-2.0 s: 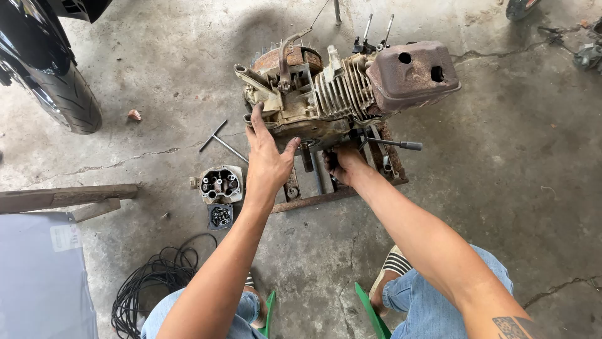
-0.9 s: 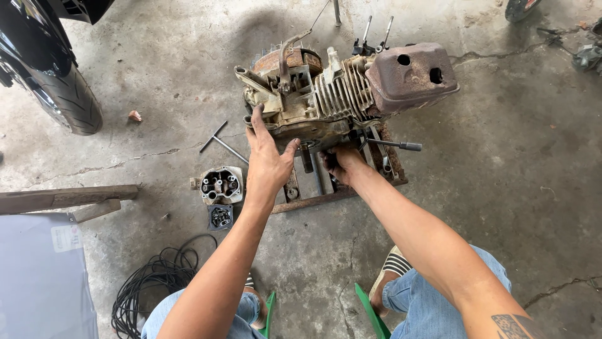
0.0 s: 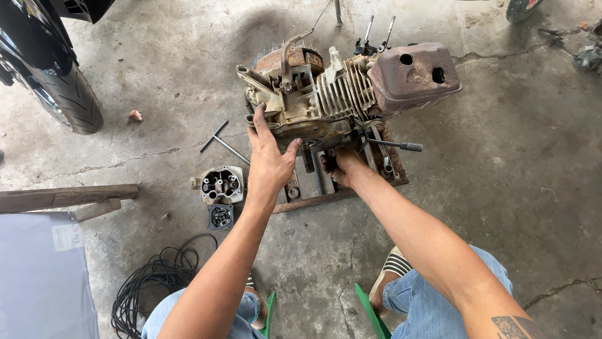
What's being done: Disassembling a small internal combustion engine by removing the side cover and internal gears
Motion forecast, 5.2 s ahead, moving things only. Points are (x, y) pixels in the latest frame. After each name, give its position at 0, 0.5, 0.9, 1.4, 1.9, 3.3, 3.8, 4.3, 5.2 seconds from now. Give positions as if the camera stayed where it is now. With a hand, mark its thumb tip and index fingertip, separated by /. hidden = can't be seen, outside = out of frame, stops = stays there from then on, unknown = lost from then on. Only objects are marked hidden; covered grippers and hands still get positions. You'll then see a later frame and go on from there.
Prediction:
left hand: (298, 137)/(263, 100) (297, 138)/(263, 102) (290, 130)/(245, 93) (290, 140)/(258, 111) (287, 143)/(257, 112) (285, 145)/(256, 114) stops
right hand: (337, 150)/(328, 154) (327, 155)/(325, 159) (300, 164)/(294, 164) (283, 165)/(282, 171) (287, 166)/(287, 170) (290, 168)/(291, 169) (288, 167)/(289, 170) (293, 165)/(296, 166) (362, 181)/(358, 167)

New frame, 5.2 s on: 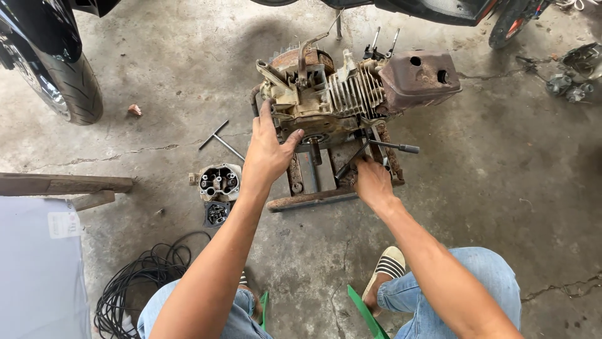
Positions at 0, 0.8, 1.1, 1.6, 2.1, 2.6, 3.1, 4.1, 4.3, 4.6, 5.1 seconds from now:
right hand: (361, 179)/(357, 166) (297, 168)/(292, 172) (295, 157)/(293, 160) (292, 159)/(291, 161) (290, 159)/(290, 162) (290, 158)/(290, 161) (290, 160)/(290, 162) (290, 160)/(290, 162) (290, 162)/(290, 163) (292, 161)/(293, 162) (287, 156)/(288, 163)

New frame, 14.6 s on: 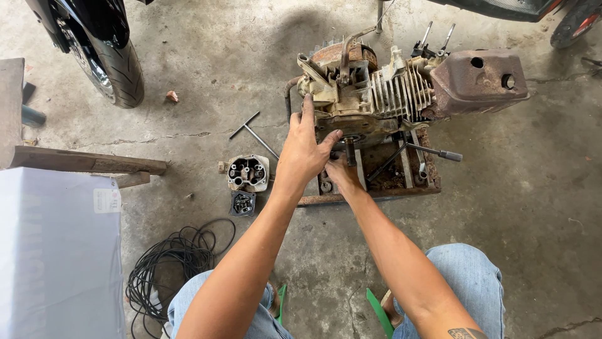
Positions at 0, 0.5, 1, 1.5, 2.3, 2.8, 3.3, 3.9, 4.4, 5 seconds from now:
left hand: (337, 133)/(305, 98) (337, 134)/(305, 98) (335, 132)/(306, 97) (334, 131)/(302, 95) (320, 112)/(279, 128) (317, 117)/(294, 141) (324, 119)/(304, 137) (331, 119)/(309, 139) stops
right hand: (319, 157)/(328, 166) (320, 156)/(326, 165) (317, 161)/(321, 171) (399, 170)/(403, 162) (395, 128)/(388, 146) (376, 110)/(373, 133) (368, 119)/(372, 141) (373, 119)/(377, 141) (371, 123)/(378, 144) (373, 124)/(370, 138)

